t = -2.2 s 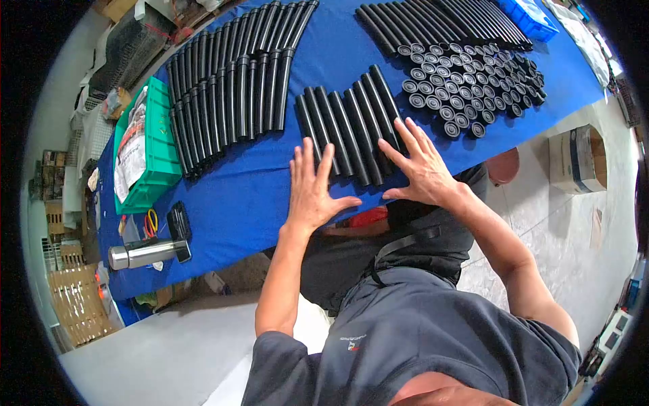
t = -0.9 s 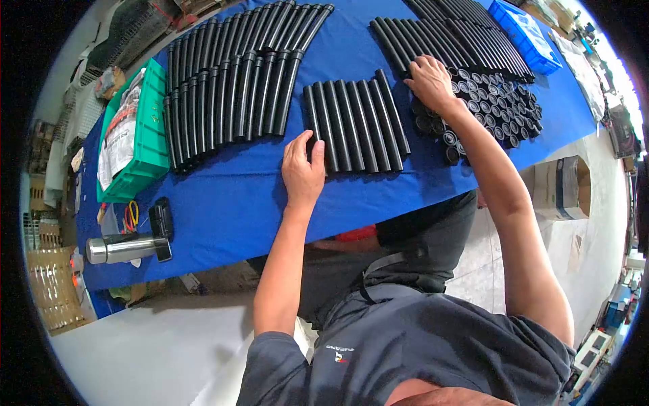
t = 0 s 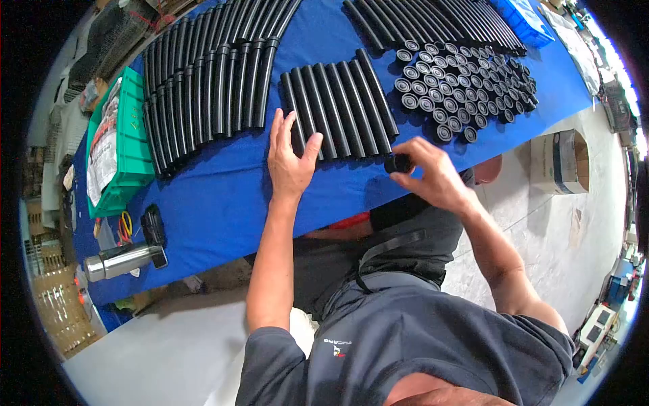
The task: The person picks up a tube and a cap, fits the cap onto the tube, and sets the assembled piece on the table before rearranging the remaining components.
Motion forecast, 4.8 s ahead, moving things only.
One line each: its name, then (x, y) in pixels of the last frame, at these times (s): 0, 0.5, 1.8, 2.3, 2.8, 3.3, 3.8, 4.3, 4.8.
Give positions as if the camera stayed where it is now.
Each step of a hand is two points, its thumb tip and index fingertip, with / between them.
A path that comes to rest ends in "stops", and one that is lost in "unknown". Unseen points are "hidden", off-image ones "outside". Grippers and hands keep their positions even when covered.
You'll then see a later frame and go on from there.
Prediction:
black plastic tube: (293, 110) (293, 110) (293, 110) (292, 100) (290, 113) (299, 216) (299, 200) (327, 188) (333, 193)
round black cap: (398, 163) (386, 145) (380, 158) stops
left hand: (319, 136)/(292, 112) (351, 156)/(338, 115) (351, 147)/(318, 106) (306, 135)/(293, 124) (292, 141)/(273, 113) (313, 230)/(317, 203) (303, 201)/(313, 224) (299, 201)/(290, 181) (307, 211)/(302, 193)
right hand: (395, 177)/(397, 153) (383, 159)/(386, 137) (377, 171)/(377, 144) (377, 173)/(380, 138) (376, 174)/(384, 137) (339, 207)/(322, 184) (339, 215)/(308, 181) (333, 207)/(325, 181) (336, 205)/(324, 182)

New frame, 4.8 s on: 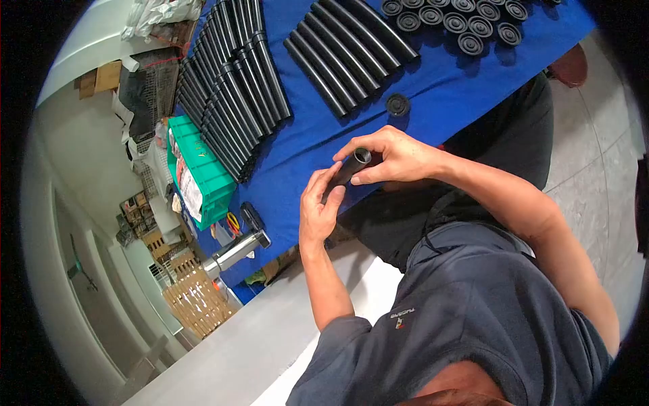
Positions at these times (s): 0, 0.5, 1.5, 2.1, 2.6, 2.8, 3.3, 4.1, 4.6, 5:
black plastic tube: (348, 171) (347, 168) (335, 175) (340, 174) (341, 171) (337, 172) (317, 173) (304, 171) (305, 165) (305, 166)
round black cap: (398, 105) (398, 105) (398, 105) (398, 105) (398, 105) (398, 105) (398, 105) (366, 128) (370, 124) (371, 126)
left hand: (344, 186)/(338, 168) (350, 188)/(340, 171) (338, 180)/(318, 178) (348, 182)/(336, 170) (337, 179)/(333, 165) (332, 187)/(326, 174) (323, 170)/(325, 152) (328, 155)/(317, 146) (333, 150)/(323, 143) (334, 150)/(325, 141)
right hand: (355, 181)/(339, 160) (353, 181)/(343, 160) (356, 180)/(345, 161) (355, 182)/(335, 159) (354, 174)/(342, 156) (353, 173)/(347, 155) (368, 167)/(359, 134) (364, 143)/(354, 118) (367, 141)/(359, 118) (366, 142)/(361, 120)

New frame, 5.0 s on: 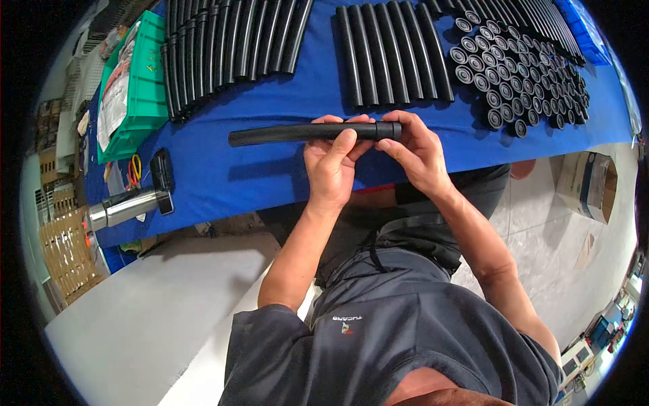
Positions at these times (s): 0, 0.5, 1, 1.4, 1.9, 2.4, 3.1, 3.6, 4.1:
black plastic tube: (311, 132) (311, 128) (321, 133) (331, 134) (336, 135) (333, 138) stops
left hand: (349, 132)/(341, 118) (334, 131)/(333, 113) (315, 135)/(314, 120) (316, 136)/(313, 118) (317, 144)/(315, 122) (309, 144)/(315, 126) (317, 142)/(316, 124) stops
right hand: (381, 143)/(385, 120) (382, 144)/(387, 122) (375, 148)/(379, 123) (377, 152)/(382, 128) (377, 155)/(384, 126) (381, 155)/(383, 130) (374, 155)/(379, 134) stops

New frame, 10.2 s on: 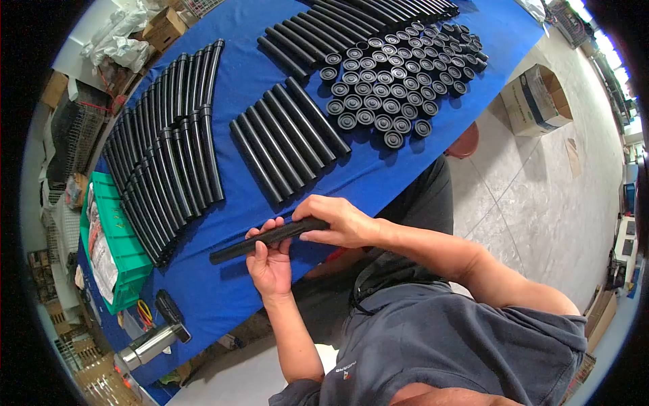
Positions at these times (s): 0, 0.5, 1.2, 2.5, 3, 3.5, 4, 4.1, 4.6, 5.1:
black plastic tube: (267, 240) (268, 237) (269, 236) (284, 258) (133, 235) (128, 127) (136, 130) (135, 130) (141, 127) (141, 127)
round black cap: (317, 222) (319, 219) (320, 218) (319, 220) (94, 185) (123, 92) (131, 101) (130, 102) (133, 101) hidden
left hand: (258, 245)/(257, 229) (258, 245)/(256, 229) (256, 245)/(256, 229) (279, 283)/(266, 264) (138, 241)/(138, 240) (132, 123)/(122, 131) (136, 128)/(130, 132) (136, 128)/(131, 132) (140, 123)/(123, 131) (238, 163)/(239, 170)
right hand: (307, 238)/(298, 218) (307, 236)/(299, 215) (306, 236)/(298, 212) (308, 239)/(304, 230) (294, 302)/(275, 294) (284, 286)/(275, 289) (281, 279)/(273, 288) (281, 277)/(273, 287) (285, 284)/(275, 290) (304, 289)/(301, 287)

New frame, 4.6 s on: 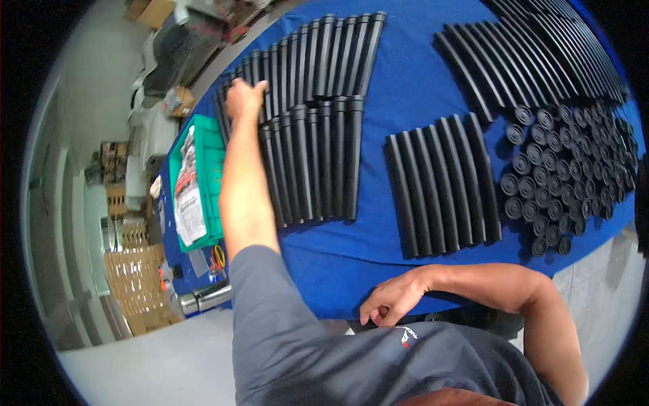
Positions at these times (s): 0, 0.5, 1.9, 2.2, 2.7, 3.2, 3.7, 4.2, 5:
black plastic tube: (404, 196) (404, 196) (389, 200) (389, 199) (386, 199) (350, 281) (379, 320) (346, 319) (380, 303)
round black cap: (540, 247) (540, 247) (476, 278) (470, 265) stops
left hand: (264, 82)/(241, 86) (389, 201)/(386, 206) (400, 211)/(383, 201) (401, 210)/(380, 197) (396, 210)/(372, 192) (359, 308)/(352, 289) (376, 348)/(379, 328) (354, 342)/(357, 321) (381, 313)/(370, 313)
right hand: (382, 333)/(368, 325) (395, 343)/(392, 335) (469, 291)/(482, 278) (468, 291)/(484, 281) (399, 307)/(399, 299) (397, 319)/(393, 296) (403, 340)/(390, 309) (404, 339)/(391, 310) (405, 322)/(398, 303)

